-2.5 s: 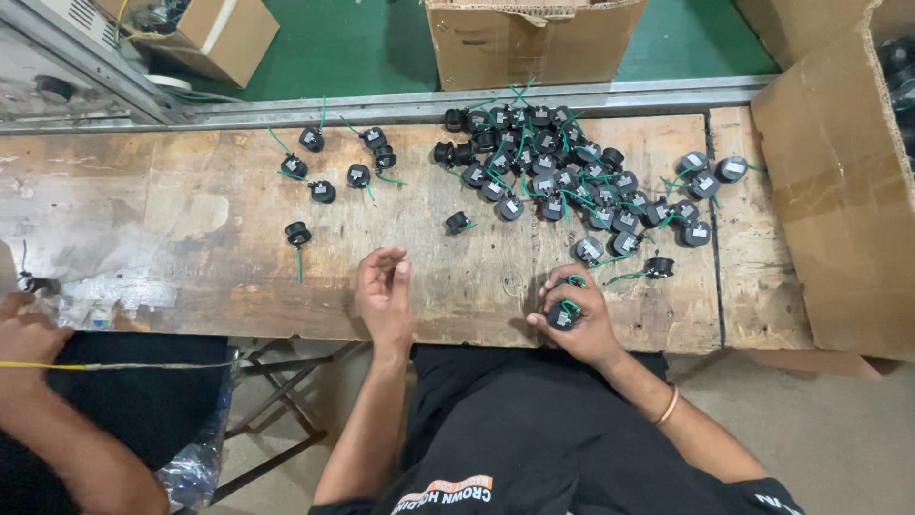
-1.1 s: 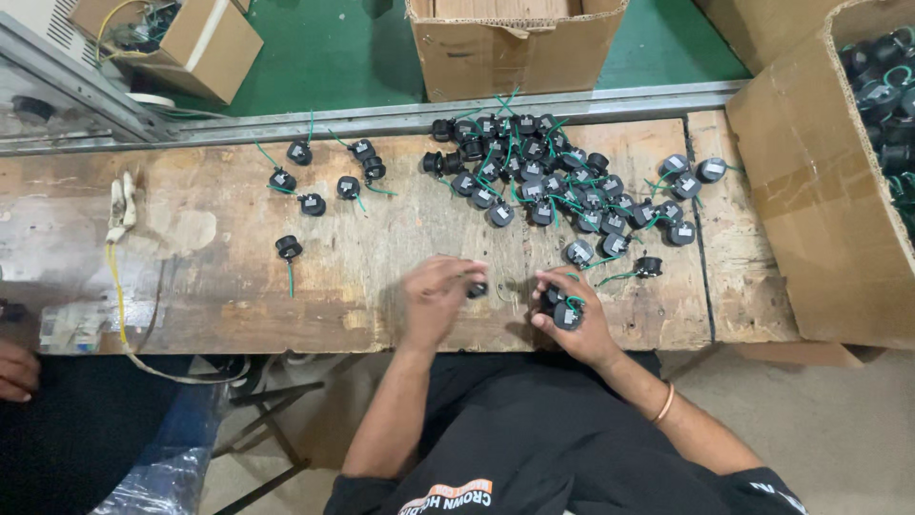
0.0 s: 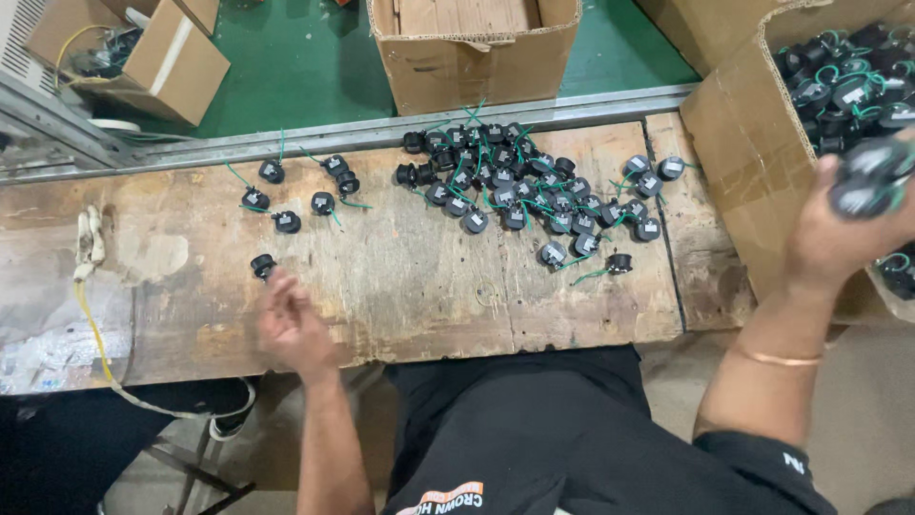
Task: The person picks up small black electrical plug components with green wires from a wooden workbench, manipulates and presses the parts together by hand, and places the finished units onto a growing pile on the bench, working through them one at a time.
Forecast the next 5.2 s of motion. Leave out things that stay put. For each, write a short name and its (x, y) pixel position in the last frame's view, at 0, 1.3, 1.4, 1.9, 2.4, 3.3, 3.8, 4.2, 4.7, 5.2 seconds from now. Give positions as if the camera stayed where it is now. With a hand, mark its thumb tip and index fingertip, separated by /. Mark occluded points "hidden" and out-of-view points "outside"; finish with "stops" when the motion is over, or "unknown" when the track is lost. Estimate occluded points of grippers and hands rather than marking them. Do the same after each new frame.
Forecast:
black plug with green wire: (286, 222) (524, 312) (523, 313) (525, 318) (515, 324) hidden hidden hidden hidden hidden
black plug with green wire: (263, 266) (263, 266) (263, 266) (263, 266) (263, 266) (511, 298) (527, 306) (543, 297) hidden hidden
black plug with green wire: (323, 203) (323, 203) (323, 203) (323, 203) (323, 203) (323, 203) (323, 203) (369, 256) (514, 320) (526, 321)
left hand: (299, 286)/(285, 275) (505, 312)/(514, 293) (502, 311)/(506, 298) (515, 326)/(512, 314) (289, 267)/(271, 269) (504, 324)/(496, 314) (315, 219)/(284, 196) (373, 249)/(361, 237) (506, 319)/(503, 308) (408, 278)/(405, 278)
right hand: (820, 160)/(901, 141) (507, 319)/(504, 296) (504, 328)/(503, 303) (509, 337)/(510, 320) (504, 334)/(497, 314) (503, 334)/(503, 308) (495, 336)/(487, 306) (494, 329)/(483, 315) (494, 343)/(494, 316) (489, 339)/(507, 323)

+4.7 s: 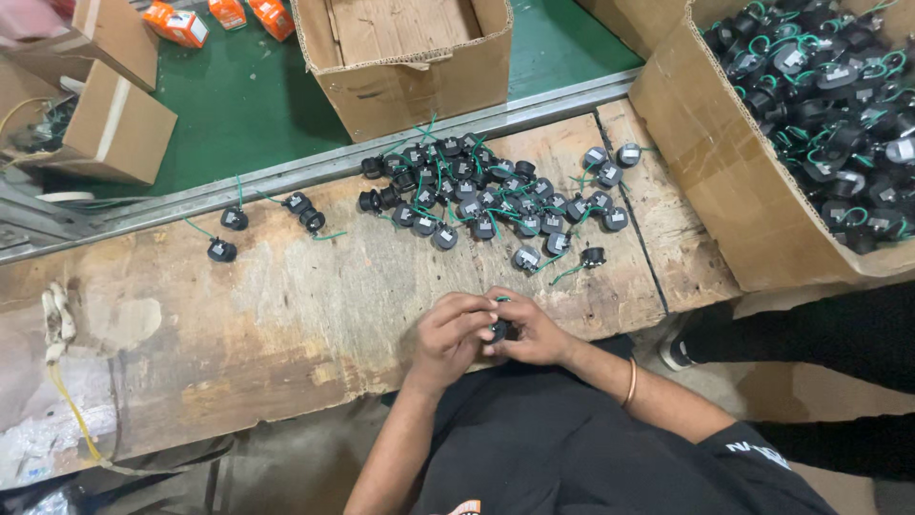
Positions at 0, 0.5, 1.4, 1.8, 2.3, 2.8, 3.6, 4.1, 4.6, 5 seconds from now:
black plug with green wire: (499, 329) (511, 328) (505, 329) (524, 333) (531, 350) (527, 348) (908, 96) hidden hidden hidden
black plug with green wire: (313, 220) (313, 220) (452, 304) (474, 330) (505, 365) (499, 361) hidden hidden hidden hidden
black plug with green wire: (423, 225) (423, 225) (423, 225) (423, 225) (423, 225) (423, 225) (423, 225) (434, 222) (486, 313) (509, 310)
left hand: (493, 329)/(487, 318) (390, 302)/(386, 303) (452, 302)/(431, 309) (503, 322)/(516, 301) (502, 364)/(495, 346) (502, 363)/(506, 345) (448, 271)/(425, 235) (470, 268)/(441, 231) (485, 299)/(480, 288) (505, 317)/(496, 306)
right hand: (486, 353)/(482, 326) (480, 350)/(495, 331) (480, 339)/(474, 298) (498, 344)/(501, 326) (517, 379)/(502, 354) (505, 378)/(493, 342) (880, 63)/outside (520, 284)/(517, 267) (504, 325)/(507, 273) (500, 330)/(495, 308)

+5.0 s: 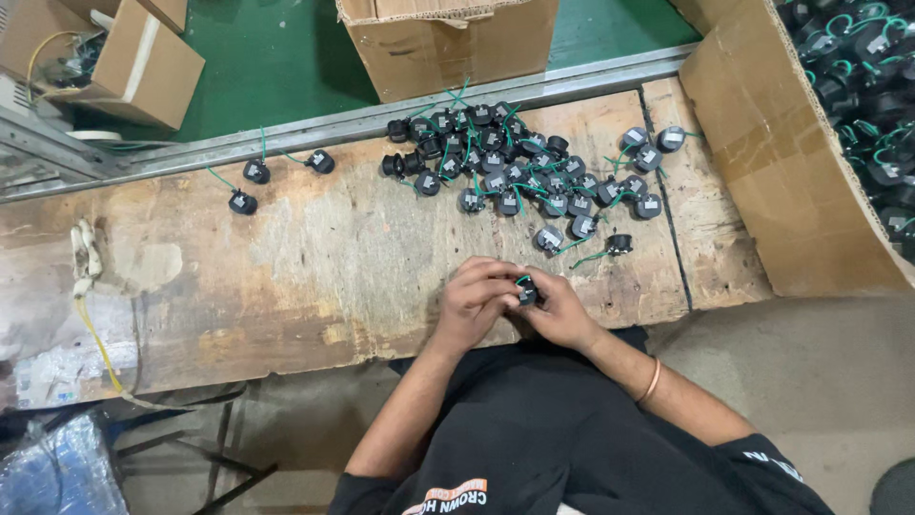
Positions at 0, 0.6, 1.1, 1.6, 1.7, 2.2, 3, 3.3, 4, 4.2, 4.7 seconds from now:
black plug with green wire: (470, 200) (470, 200) (470, 200) (471, 200) (467, 207) (492, 244) (529, 298) (519, 302) (525, 303) (523, 302) (530, 294)
black plug with green wire: (243, 203) (243, 203) (243, 203) (243, 203) (243, 203) (243, 203) (243, 203) (243, 203) (335, 235) (359, 244) (414, 263)
black plug with green wire: (256, 172) (256, 172) (256, 172) (256, 172) (256, 172) (256, 172) (256, 172) (256, 172) (281, 165) (327, 189) (434, 246)
black plug with green wire: (320, 162) (320, 162) (320, 162) (320, 162) (320, 162) (320, 162) (320, 162) (320, 162) (320, 162) (398, 195) (426, 221)
black plug with green wire: (392, 166) (392, 166) (392, 166) (392, 166) (392, 166) (392, 166) (392, 166) (392, 166) (392, 166) (413, 175) (425, 175)
left hand: (520, 296)/(512, 285) (523, 292)/(522, 282) (533, 296)/(522, 284) (469, 212)/(477, 202) (458, 221)/(465, 214) (474, 231)/(467, 210) (521, 288)/(530, 271) (524, 298)/(508, 284) (312, 148)/(277, 126) (421, 194)/(404, 153) (408, 253)/(402, 246)
right hand: (512, 309)/(510, 286) (513, 306)/(537, 235) (518, 316)/(524, 250) (520, 300)/(515, 284) (519, 291)/(519, 266) (518, 293)/(519, 255) (522, 301)/(521, 282) (517, 305)/(517, 279) (511, 303)/(497, 294) (514, 306)/(502, 299) (510, 303)/(503, 287)

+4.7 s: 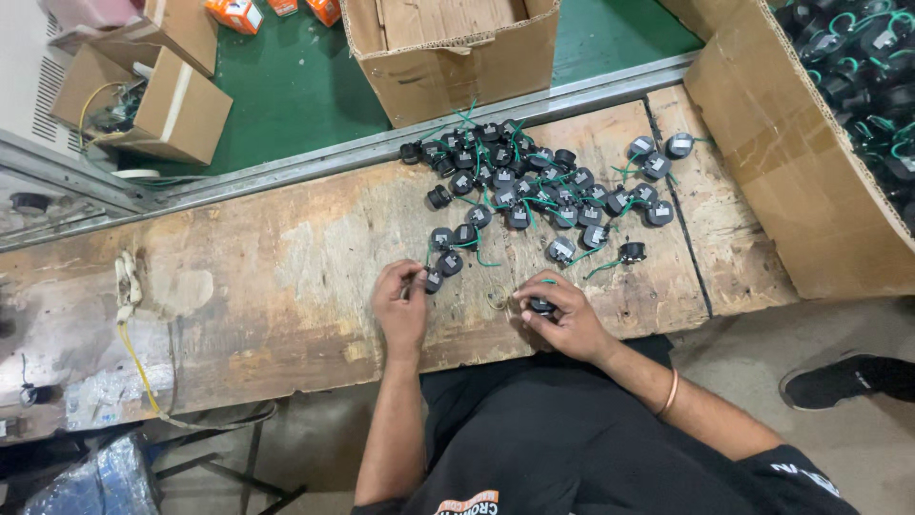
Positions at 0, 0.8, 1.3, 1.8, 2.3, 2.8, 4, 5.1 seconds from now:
black plug with green wire: (430, 279) (532, 323) (542, 320) (550, 323) (541, 325) (539, 336) hidden hidden
black plug with green wire: (449, 263) (449, 263) (449, 263) (433, 265) (519, 320) (515, 330) hidden hidden
black plug with green wire: (442, 239) (442, 239) (442, 239) (442, 239) (442, 239) (442, 239) (530, 308) hidden
black plug with green wire: (465, 235) (465, 235) (465, 235) (465, 235) (465, 235) (465, 235) (465, 235) (442, 279)
left hand: (425, 270)/(419, 263) (530, 309)/(531, 298) (463, 298)/(461, 294) (445, 273)/(430, 257) (510, 309)/(520, 295) (513, 316)/(499, 310) (521, 322)/(515, 311) (462, 273)/(464, 268)
right hand: (527, 316)/(519, 299) (520, 339)/(517, 314) (518, 334)/(526, 315) (513, 338)/(504, 309) (513, 338)/(511, 302) (513, 344)/(504, 313) (543, 316)/(540, 284) (569, 287)/(560, 252)

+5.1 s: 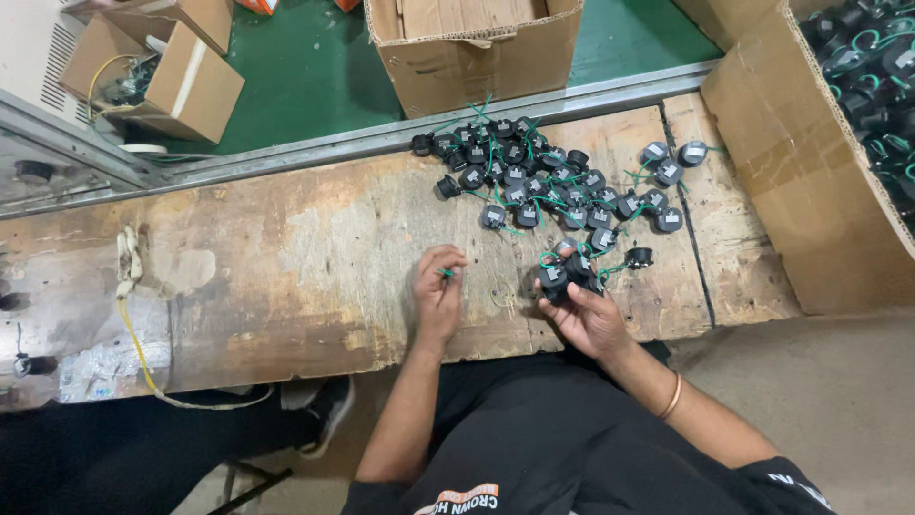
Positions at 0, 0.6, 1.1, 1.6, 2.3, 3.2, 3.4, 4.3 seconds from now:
black plug with green wire: (446, 273) (544, 296) (534, 302) (543, 306) hidden hidden hidden hidden
black plug with green wire: (493, 217) (493, 217) (493, 217) (493, 217) (492, 217) (539, 307) stops
left hand: (466, 268)/(468, 264) (539, 281)/(538, 269) (526, 293)/(522, 287) (537, 295)/(544, 283) (485, 232)/(483, 210) (540, 300)/(539, 290) (536, 306)/(537, 296) (520, 303)/(525, 287)
right hand: (572, 289)/(565, 254) (557, 307)/(557, 264) (539, 317)/(558, 278) (547, 320)/(568, 272) (568, 316)/(564, 267) (536, 327)/(527, 268) (540, 320)/(536, 264) (530, 321)/(543, 265)

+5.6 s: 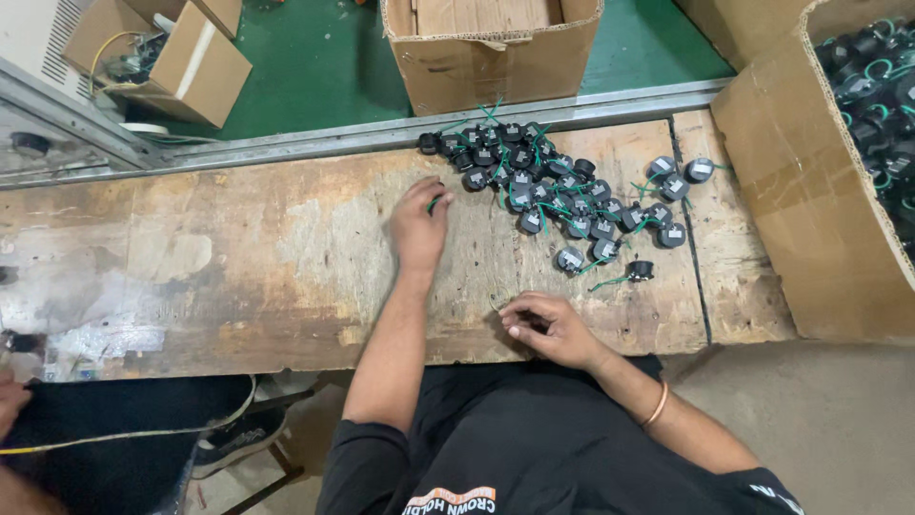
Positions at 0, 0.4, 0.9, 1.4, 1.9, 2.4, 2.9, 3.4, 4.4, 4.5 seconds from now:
black plug with green wire: (435, 203) (526, 312) (533, 297) (539, 304) (538, 306) hidden hidden hidden hidden hidden
black plug with green wire: (475, 179) (475, 179) (475, 179) (478, 179) (463, 222) (533, 301) (537, 304) (536, 310) hidden hidden
black plug with green wire: hidden hidden hidden hidden hidden hidden (400, 199) (427, 260) (533, 324) (534, 321)
left hand: (448, 196)/(445, 183) (513, 297)/(544, 274) (522, 301)/(518, 289) (497, 188)/(481, 160) (455, 228)/(458, 212) (526, 276)/(533, 267) (515, 267)/(497, 256) (436, 262)/(435, 244) (526, 308)/(533, 299) (525, 314)/(528, 303)
right hand: (513, 330)/(506, 315) (513, 321)/(510, 294) (524, 309)/(529, 285) (520, 312)/(531, 293) (518, 314)/(519, 285) (527, 316)/(526, 288) (523, 312)/(530, 293) (525, 312)/(515, 302) (523, 340)/(519, 306) (521, 337)/(522, 303)

